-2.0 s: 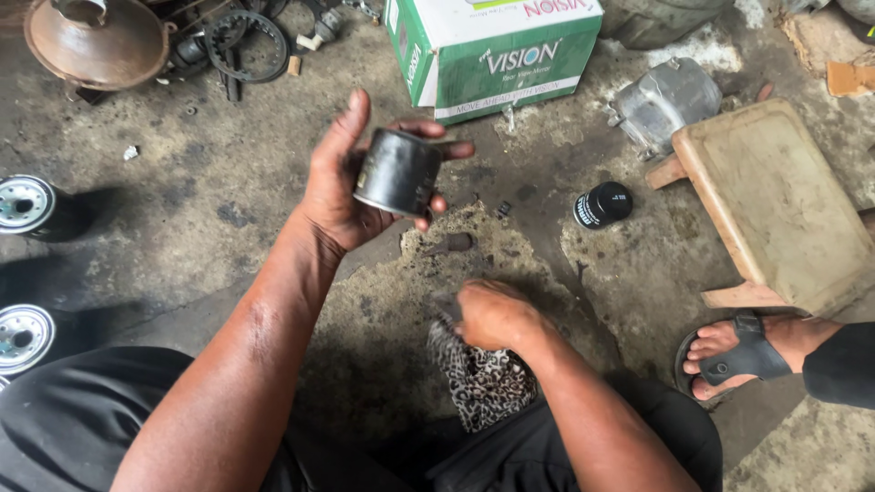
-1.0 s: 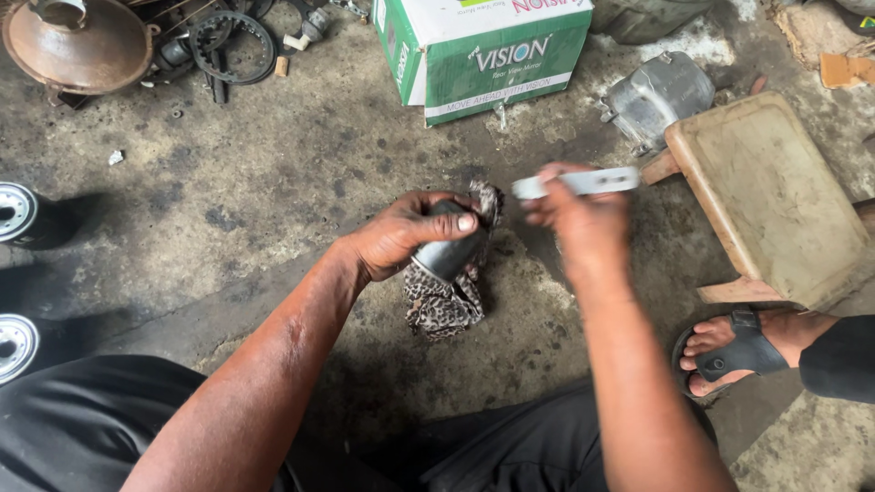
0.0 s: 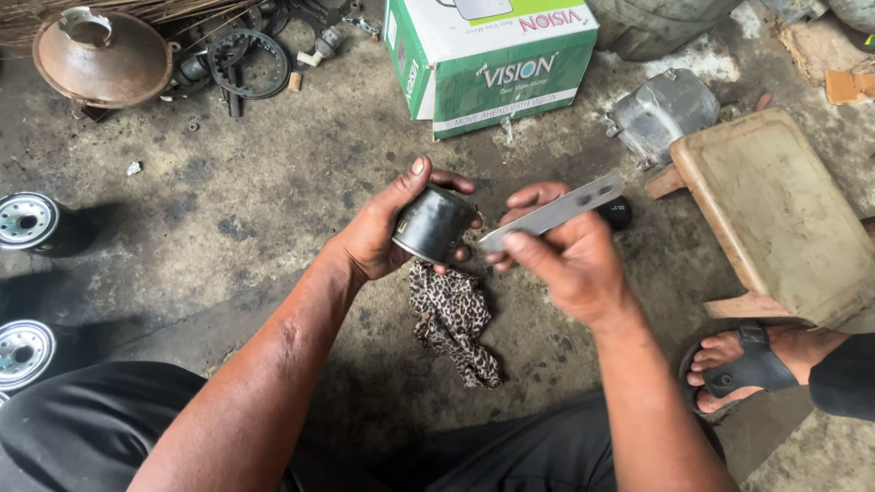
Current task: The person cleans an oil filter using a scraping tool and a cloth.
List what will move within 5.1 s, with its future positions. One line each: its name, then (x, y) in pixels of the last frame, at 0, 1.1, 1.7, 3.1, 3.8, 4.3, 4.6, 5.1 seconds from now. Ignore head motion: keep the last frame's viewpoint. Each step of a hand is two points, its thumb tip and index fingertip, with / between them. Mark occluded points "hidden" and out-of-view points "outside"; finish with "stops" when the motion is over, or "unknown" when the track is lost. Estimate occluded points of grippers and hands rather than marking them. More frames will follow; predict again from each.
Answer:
black oil filter: (433, 224) (451, 213) (442, 204) (434, 198) (440, 197) (441, 192) (471, 168) (426, 197)
flat metal scraper blade: (551, 213) (492, 255) (516, 248) (491, 212) (467, 235) (489, 229) (553, 195) (529, 215)
left hand: (424, 162)/(474, 192) (391, 136)/(475, 185) (378, 124)/(469, 173) (411, 154)/(438, 159) (375, 145)/(446, 163) (384, 140)/(446, 148) (459, 185)/(452, 121) (365, 139)/(443, 153)
right hand: (518, 231)/(512, 210) (453, 256)/(453, 239) (468, 247)/(468, 231) (461, 222)/(455, 213) (430, 233)/(427, 219) (448, 227)/(448, 213) (511, 193)/(506, 183) (492, 217)/(492, 191)

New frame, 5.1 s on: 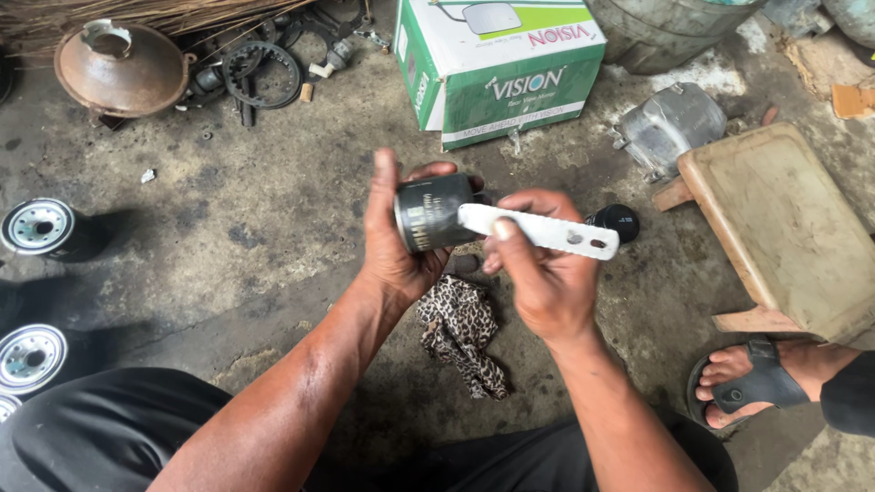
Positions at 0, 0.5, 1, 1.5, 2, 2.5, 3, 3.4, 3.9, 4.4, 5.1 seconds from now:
black oil filter: (435, 212) (456, 239) (443, 233) (433, 216) (420, 195) (429, 197) (432, 208) (438, 215) (453, 230) (402, 184) (430, 184)
leopard-print cloth: (461, 328) (461, 328) (461, 328) (461, 328) (461, 328) (461, 328) (461, 328) (461, 328) (461, 328) (461, 328) (535, 268)
flat metal scraper blade: (537, 231) (494, 238) (472, 243) (446, 262) (443, 281) (467, 275) (462, 265) (469, 273) (498, 266) (524, 304) (562, 361)
left hand: (377, 155)/(452, 169) (419, 179)/(468, 196) (400, 167)/(454, 190) (377, 169)/(446, 183) (357, 149)/(436, 157) (356, 135)/(438, 154) (362, 136)/(443, 153) (373, 152)/(431, 132) (460, 216)/(442, 116) (358, 141)/(400, 151) (420, 159)/(400, 159)
right hand: (501, 232)/(500, 207) (474, 237)/(476, 214) (455, 242)/(456, 221) (434, 261)/(435, 236) (428, 277)/(430, 253) (446, 265)/(449, 243) (446, 261)/(449, 239) (453, 267)/(457, 243) (469, 255)/(470, 233) (497, 325)/(512, 273) (566, 218)/(553, 227)

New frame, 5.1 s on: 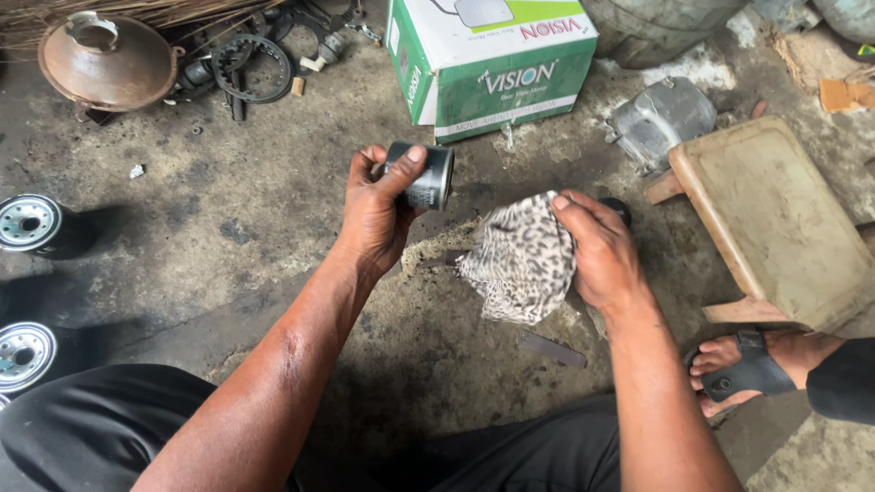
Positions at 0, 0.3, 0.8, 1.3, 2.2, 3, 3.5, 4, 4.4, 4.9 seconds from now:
black oil filter: (418, 176) (449, 197) (458, 209) (457, 223) (454, 198) (462, 221) (444, 228) (480, 235) (457, 206) (474, 218)
leopard-print cloth: (522, 257) (474, 231) (484, 238) (478, 238) (534, 206) (479, 274) (462, 243) (514, 230) (475, 233) (575, 218)
left hand: (408, 151)/(388, 152) (430, 153)/(434, 158) (466, 193)/(459, 190) (444, 173)/(465, 189) (432, 164)/(435, 151) (470, 207)/(456, 189) (437, 184)/(464, 204) (468, 215)/(469, 198) (439, 182)/(448, 179) (430, 174)/(464, 180)
right hand: (554, 209)/(541, 218) (474, 255)/(476, 224) (512, 215)/(486, 188) (478, 238)/(497, 181) (519, 194)/(534, 152) (506, 186)/(463, 203) (446, 266)/(481, 189) (536, 196)/(528, 183) (482, 228)/(486, 175) (515, 199)/(491, 193)

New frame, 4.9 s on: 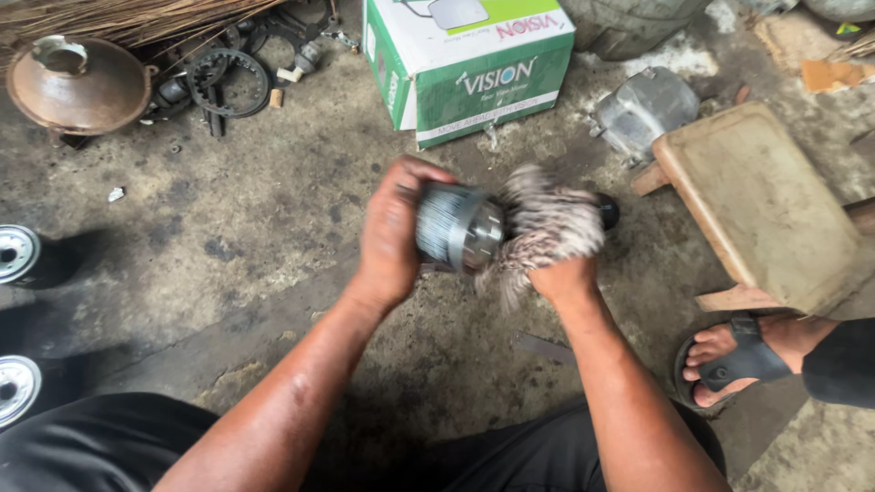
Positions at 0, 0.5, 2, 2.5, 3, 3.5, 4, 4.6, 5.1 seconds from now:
black oil filter: (458, 227) (465, 238) (468, 237) (457, 237) (467, 242) (445, 221) (427, 204) (435, 207) (499, 205)
leopard-print cloth: (547, 232) (470, 326) (458, 310) (441, 280) (490, 289) (447, 227) (444, 240) (456, 279) (439, 249)
left hand: (411, 186)/(447, 188) (431, 210)/(437, 194) (468, 232)/(457, 208) (434, 190)/(459, 219) (470, 242)/(465, 218) (417, 199)/(441, 210) (386, 158)/(379, 165) (384, 177)/(416, 165) (431, 193)/(446, 167)
right hand: (498, 207)/(475, 200) (457, 249)/(487, 196) (494, 216)/(470, 213) (442, 273)/(466, 216) (490, 224)/(480, 214) (413, 265)/(429, 276) (490, 223)/(481, 177) (461, 263)/(470, 261) (520, 194)/(470, 194)

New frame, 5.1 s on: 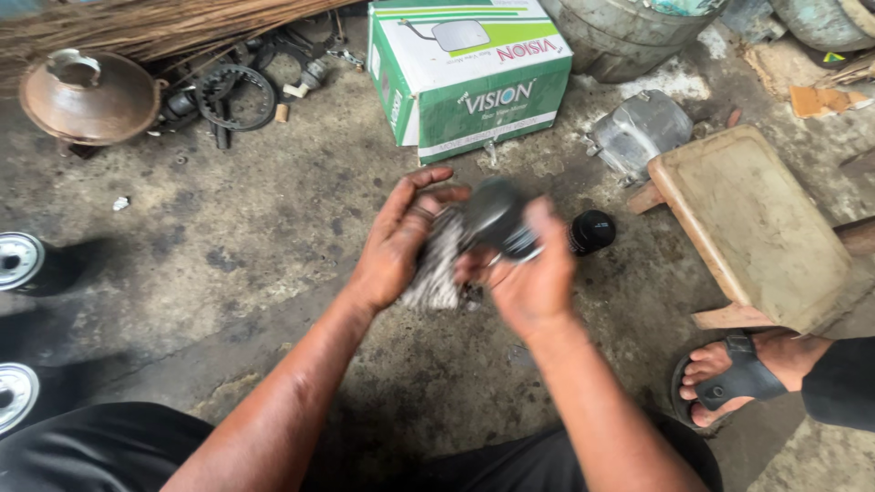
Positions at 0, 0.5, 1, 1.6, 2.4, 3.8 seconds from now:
black oil filter: (499, 221) (549, 204) (512, 237) (403, 189) (428, 205) (372, 184)
leopard-print cloth: (440, 262) (427, 228) (461, 257) (393, 252) (435, 269) (384, 255)
flat metal scraper blade: (541, 364) (541, 364) (541, 364) (544, 359) hidden (494, 250)
left hand: (433, 208)/(448, 183) (396, 169)/(417, 198) (470, 240)/(483, 211) (348, 169)/(401, 173) (433, 219)/(403, 198) (360, 169)/(345, 168)
right hand: (520, 211)/(471, 210) (593, 182)/(543, 186) (551, 196)/(507, 248) (538, 370)/(562, 327) (425, 298)/(419, 264) (511, 232)/(458, 229)

